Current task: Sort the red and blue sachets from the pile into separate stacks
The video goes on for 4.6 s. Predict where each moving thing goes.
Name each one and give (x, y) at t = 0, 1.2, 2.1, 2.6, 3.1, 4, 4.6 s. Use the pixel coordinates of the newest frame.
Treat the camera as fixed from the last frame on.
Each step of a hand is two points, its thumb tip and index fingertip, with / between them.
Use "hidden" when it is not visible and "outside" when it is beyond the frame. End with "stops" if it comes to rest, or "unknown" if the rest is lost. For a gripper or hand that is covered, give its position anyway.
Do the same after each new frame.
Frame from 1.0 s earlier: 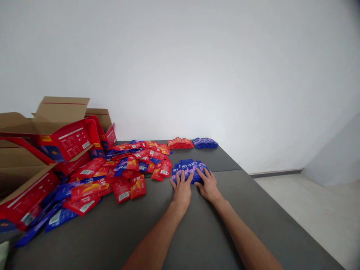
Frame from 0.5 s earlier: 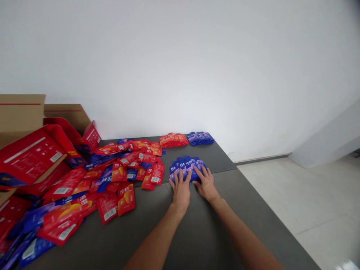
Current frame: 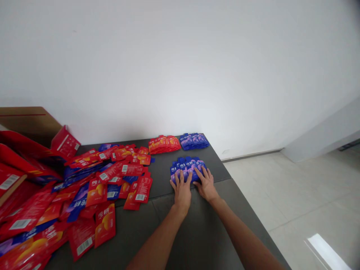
bunch of blue sachets: (188, 169) (202, 159) stops
red sachet: (143, 190) (143, 190) (143, 190) (143, 190) (133, 214) (123, 234) (125, 262)
red sachet: (132, 197) (132, 197) (132, 197) (132, 197) (121, 221) (110, 244) (100, 268)
left hand: (186, 184)/(191, 171) (204, 169)/(206, 157) (182, 182)/(179, 168) (148, 202)/(145, 188) (135, 235)/(135, 216) (111, 255)/(120, 245) outside
right hand: (196, 180)/(196, 168) (210, 167)/(211, 155) (191, 181)/(193, 166) (159, 203)/(160, 186) (139, 237)/(138, 218) (130, 261)/(127, 249) outside/(131, 263)

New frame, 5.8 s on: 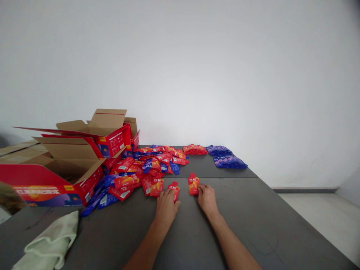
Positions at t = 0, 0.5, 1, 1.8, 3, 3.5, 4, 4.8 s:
red sachet: (193, 184) (196, 183) (197, 184) (197, 184) (196, 183) (198, 183) (202, 181) (204, 181)
red sachet: (174, 192) (175, 196) (176, 185) (179, 191) (182, 186) (193, 182) (196, 180) (198, 180)
left hand: (177, 200)/(176, 191) (172, 199)/(171, 189) (175, 188)/(174, 185) (179, 189)/(178, 189) (184, 193)/(179, 184) (190, 188)/(193, 185) (200, 191)/(204, 185) (189, 192)/(189, 182)
right hand: (200, 188)/(197, 188) (198, 198)/(192, 187) (185, 194)/(182, 194) (183, 198)/(188, 201) (196, 191)/(191, 185) (201, 194)/(197, 186) (205, 193)/(198, 184) (198, 191)/(194, 184)

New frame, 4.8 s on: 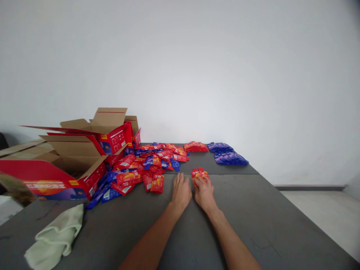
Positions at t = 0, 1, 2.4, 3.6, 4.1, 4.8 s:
red sachet: (157, 183) (178, 185) (181, 181) (176, 201) (178, 201) (187, 179)
left hand: (188, 187)/(188, 178) (178, 188)/(179, 184) (185, 191)/(181, 186) (179, 186)/(178, 189) (180, 185)/(179, 192) (184, 182)/(183, 177)
right hand: (197, 186)/(193, 179) (184, 192)/(180, 193) unknown

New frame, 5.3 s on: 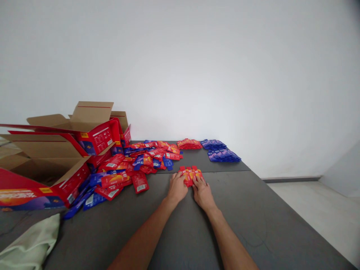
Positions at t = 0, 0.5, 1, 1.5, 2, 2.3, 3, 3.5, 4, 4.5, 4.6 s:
red sachet: hidden hidden hidden hidden hidden hidden (160, 185) (166, 186) (168, 181) (171, 180) (171, 180)
left hand: (185, 184)/(188, 178) (195, 184)/(196, 178) (192, 185)/(193, 174) (168, 172)/(169, 164) (161, 156)/(160, 152) (161, 157)/(162, 156) (153, 176)/(157, 172) (162, 185)/(164, 183) (162, 188)/(163, 181) (172, 194)/(169, 185) (172, 193)/(169, 186)
right hand: (195, 186)/(192, 179) (200, 186)/(198, 178) (197, 186)/(195, 174) (177, 171)/(175, 162) (168, 162)/(170, 152) (168, 163)/(168, 155) (166, 178)/(160, 173) (173, 192)/(163, 188) (175, 187)/(172, 182) (170, 191)/(171, 192) (172, 189)/(171, 194)

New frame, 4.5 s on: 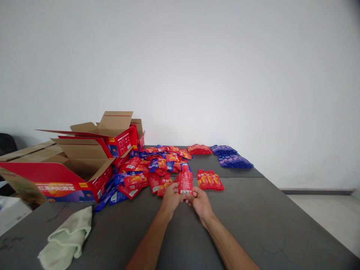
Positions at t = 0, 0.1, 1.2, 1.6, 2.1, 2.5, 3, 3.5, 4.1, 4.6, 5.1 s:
red sachet: (186, 182) (186, 182) (183, 192) (186, 202) (186, 202) (189, 198) (193, 183) (199, 178) stops
red sachet: hidden hidden (179, 183) (179, 183) (179, 183) (179, 183) (179, 183) (179, 183) (179, 183) (181, 186) (182, 192)
left hand: (187, 195)/(184, 187) (188, 194)/(184, 188) (179, 184)/(181, 189) (187, 188)/(185, 192) (184, 186)/(182, 193) (190, 193)/(188, 192) (190, 186)/(187, 179) (197, 182)/(199, 181) (203, 187)/(205, 182) (194, 188)/(193, 182) (179, 193)/(175, 183)
right hand: (186, 192)/(186, 193) (187, 190)/(186, 194) (191, 186)/(190, 185) (189, 189)/(187, 190) (189, 191)/(187, 192) (193, 187)/(190, 188) (209, 187)/(208, 180) (208, 189)/(206, 181) (211, 189)/(209, 181) (207, 187)/(203, 179) (187, 195)/(184, 193)

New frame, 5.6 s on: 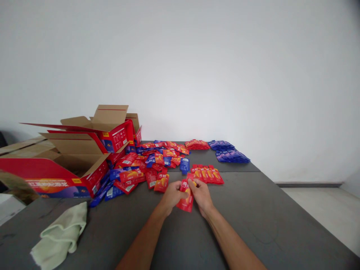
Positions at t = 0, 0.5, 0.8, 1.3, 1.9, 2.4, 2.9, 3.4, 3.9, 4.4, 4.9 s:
red sachet: (186, 194) (190, 194) (190, 196) (183, 178) (193, 173) stops
red sachet: (161, 182) (161, 182) (161, 182) (161, 182) (161, 182) (161, 182) (161, 182) (163, 181) (176, 187) (176, 180) (178, 183)
left hand: (189, 196)/(190, 188) (187, 206)/(189, 202) (186, 206)/(187, 205) (183, 187)/(179, 177) (192, 179)/(193, 174) (199, 183)/(200, 179) (198, 184)/(199, 176) (170, 187)/(169, 179) (174, 192)/(173, 185) (175, 183)/(174, 179) (174, 179)/(173, 186)
right hand: (190, 180)/(189, 186) (194, 178)/(195, 185) (195, 178)/(196, 187) (188, 188)/(190, 176) (199, 184)/(200, 175) (202, 183)/(202, 176) (201, 185)/(202, 174) (182, 196)/(180, 183) (182, 192)/(180, 193) (181, 188)/(180, 188) (181, 193)/(184, 198)

